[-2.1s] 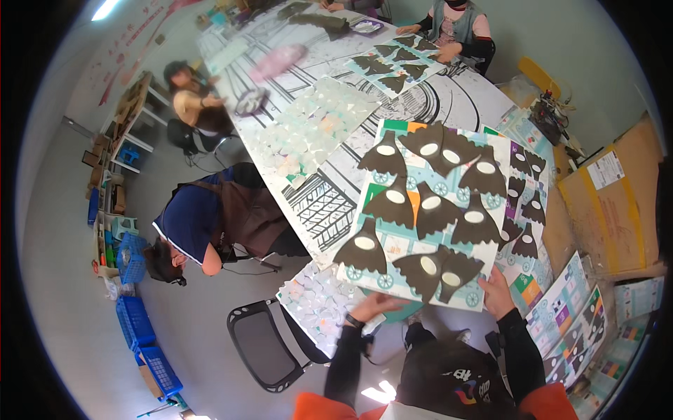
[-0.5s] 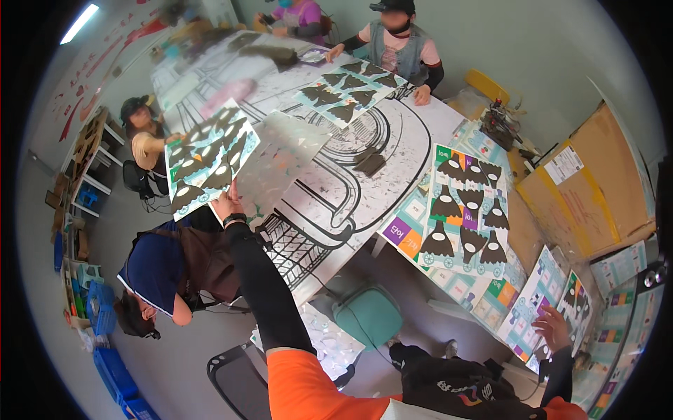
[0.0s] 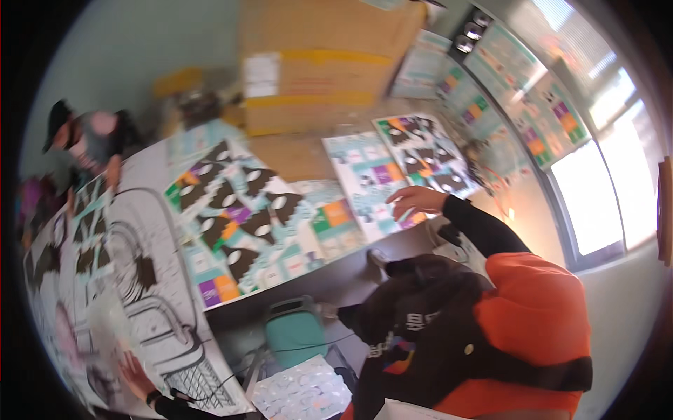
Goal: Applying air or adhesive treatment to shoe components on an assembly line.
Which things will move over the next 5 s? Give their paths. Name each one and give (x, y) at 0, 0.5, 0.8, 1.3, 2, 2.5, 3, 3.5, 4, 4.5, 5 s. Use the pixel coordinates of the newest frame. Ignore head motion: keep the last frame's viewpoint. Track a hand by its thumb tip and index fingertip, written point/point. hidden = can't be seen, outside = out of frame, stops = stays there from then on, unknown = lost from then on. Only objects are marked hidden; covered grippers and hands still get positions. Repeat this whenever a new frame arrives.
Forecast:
printed sheet carrying dark shoe pieces: (238, 216) (238, 216) (238, 216) (243, 207) (327, 209) (431, 163) (433, 160) (437, 154) stops
left hand: (128, 351)/(124, 341) (424, 201)/(423, 201) (390, 219)/(389, 211) (296, 232)/(299, 230) (412, 235)/(408, 234) (482, 182)/(479, 181) (479, 175)/(476, 175) (481, 161)/(480, 146) stops
right hand: (399, 205)/(390, 205) (480, 176)/(471, 182) (486, 172)/(484, 174) (501, 173)/(497, 174) (490, 163)/(487, 164) (500, 164)/(499, 153) (503, 158)/(501, 153) (499, 154)/(493, 153) (497, 150)/(492, 150) (496, 151)/(492, 151) (498, 155)/(492, 155)

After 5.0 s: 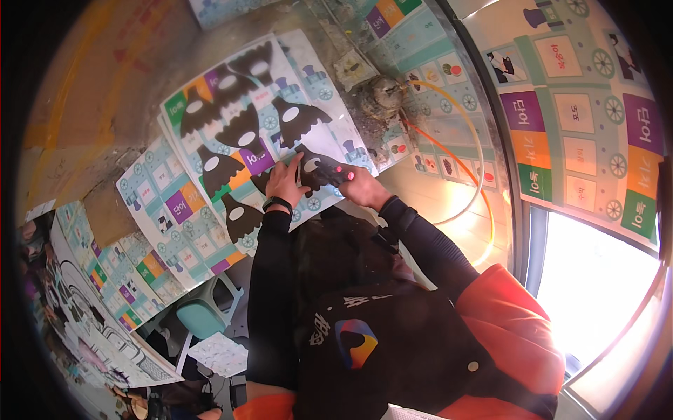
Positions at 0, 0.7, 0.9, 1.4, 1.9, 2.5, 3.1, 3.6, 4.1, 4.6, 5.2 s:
spray gun with red knob and hoses: (334, 173) (344, 172) (319, 189) (293, 201) (297, 208) (299, 207) (298, 214) (274, 223) (239, 227) (239, 228) (243, 232)
left hand: (305, 190)/(300, 153) (297, 191)/(288, 162) (260, 203)/(257, 183) (248, 210)/(247, 192) (250, 217)/(250, 194) (252, 216)/(251, 193) (250, 218)/(250, 194) (221, 241)/(208, 223) (222, 251)/(207, 223) stops
right hand: (344, 185)/(335, 174) (348, 192)/(338, 182) (319, 211)/(314, 199) (286, 226)/(284, 209) (293, 228)/(290, 214) (300, 225)/(295, 214) (296, 231)/(295, 224) (261, 252)/(261, 234) (230, 250)/(226, 237) (231, 250)/(227, 240) (236, 252)/(231, 241)

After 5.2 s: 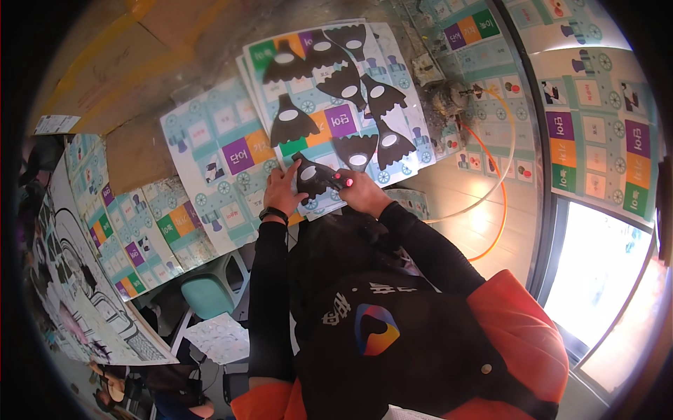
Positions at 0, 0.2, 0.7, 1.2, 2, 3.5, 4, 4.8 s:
spray gun with red knob and hoses: (333, 178) (337, 172) (440, 113) (427, 70) (429, 71) (391, 84) (379, 86) (386, 89)
left hand: (303, 197)/(299, 160) (304, 195)/(300, 159) (350, 134)/(342, 117) (392, 95)/(388, 64) (393, 95)/(388, 64) (332, 89)/(327, 74) (330, 99)/(333, 80) unknown
right hand: (344, 189)/(336, 178) (347, 181)/(341, 172) (436, 130)/(429, 123) (436, 81)/(424, 72) (433, 76)/(428, 73) (397, 96)/(387, 90) (388, 92)/(377, 90) (397, 96)/(385, 91)

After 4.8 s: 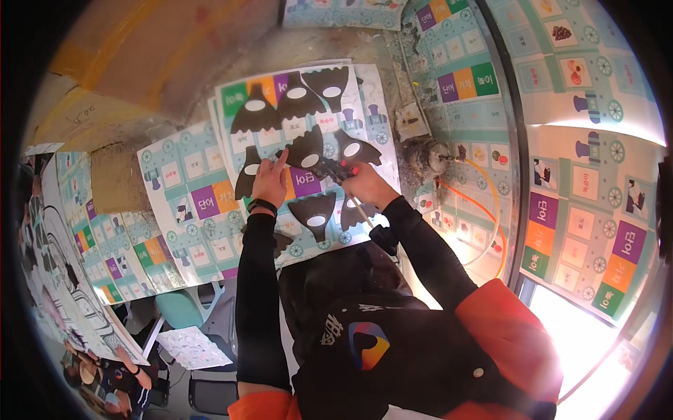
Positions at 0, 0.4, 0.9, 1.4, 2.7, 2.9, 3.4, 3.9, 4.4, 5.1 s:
spray gun with red knob and hoses: (338, 170) (335, 174) (259, 193) (252, 193) (304, 160) (268, 134) (230, 122) (240, 116) (244, 119) (282, 104)
dark shoe piece with oval hole: (248, 175) (260, 176) (263, 183) (268, 182) (273, 188) stops
dark shoe piece with oval hole: (256, 111) (256, 111) (256, 111) (256, 111) (246, 118) (249, 133) (244, 135) (247, 133) (246, 133) (251, 130)
right hand: (346, 181)/(338, 171) (336, 192)/(327, 180) (261, 209)/(256, 195) (254, 208)/(251, 197) (301, 181)/(295, 168) (269, 152)/(264, 140) (232, 133)/(234, 136) (241, 126)/(243, 122) (246, 129)/(247, 125) (276, 123)/(277, 119)

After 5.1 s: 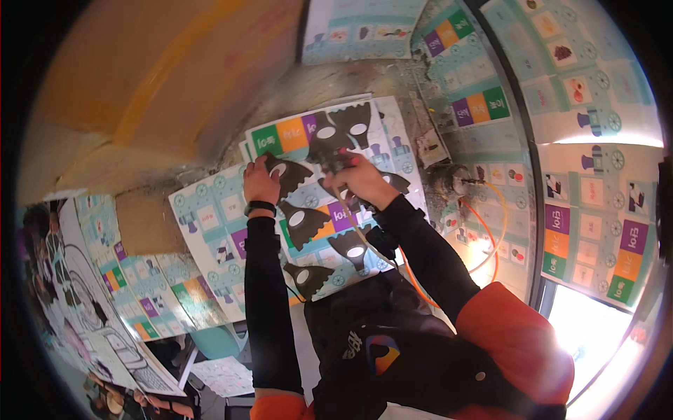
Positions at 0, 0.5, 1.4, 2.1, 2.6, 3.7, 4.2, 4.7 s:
spray gun with red knob and hoses: (335, 162) (368, 131) (354, 120) (360, 124) (408, 123) (420, 132) (383, 109) (387, 106)
dark shoe piece with oval hole: (327, 136) (329, 133) (326, 135) (325, 135) (309, 135) (297, 139) stops
left hand: (278, 173)/(264, 157) (320, 150)/(304, 137) (322, 147)/(317, 111) (322, 147)/(306, 121) (316, 149)/(299, 148) (364, 119)/(359, 96) (364, 139)/(353, 105) (364, 138)/(352, 105)
right hand: (333, 180)/(331, 175) (370, 147)/(366, 139) (361, 136)/(358, 130) (368, 133)/(365, 135) (412, 134)/(404, 126) (430, 141)/(421, 129) (396, 118)/(395, 122) (398, 114)/(396, 116)

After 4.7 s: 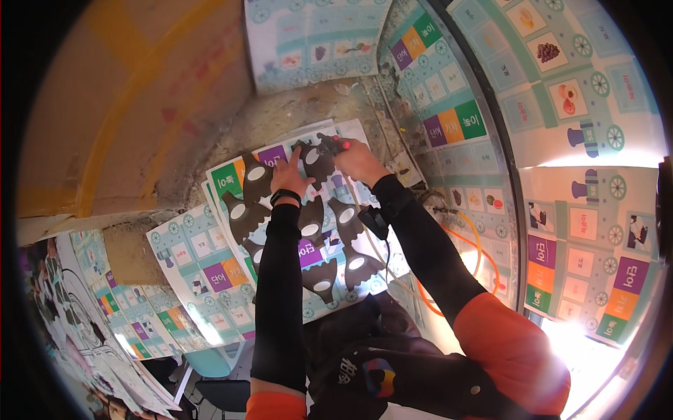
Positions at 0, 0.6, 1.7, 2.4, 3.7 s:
printed sheet carrying dark shoe pieces: (301, 223) (301, 223) (301, 223) (295, 229) (220, 344)
spray gun with red knob and hoses: (333, 145) (335, 150) (412, 257) (410, 250) (410, 250)
left hand: (311, 182)/(296, 147) (310, 182)/(295, 147) (238, 304)/(230, 300) (285, 345)/(273, 341) outside
right hand: (338, 158)/(338, 159) (342, 163)/(343, 163) (412, 280)/(411, 262) (395, 305)/(399, 292) (383, 330)/(378, 323)

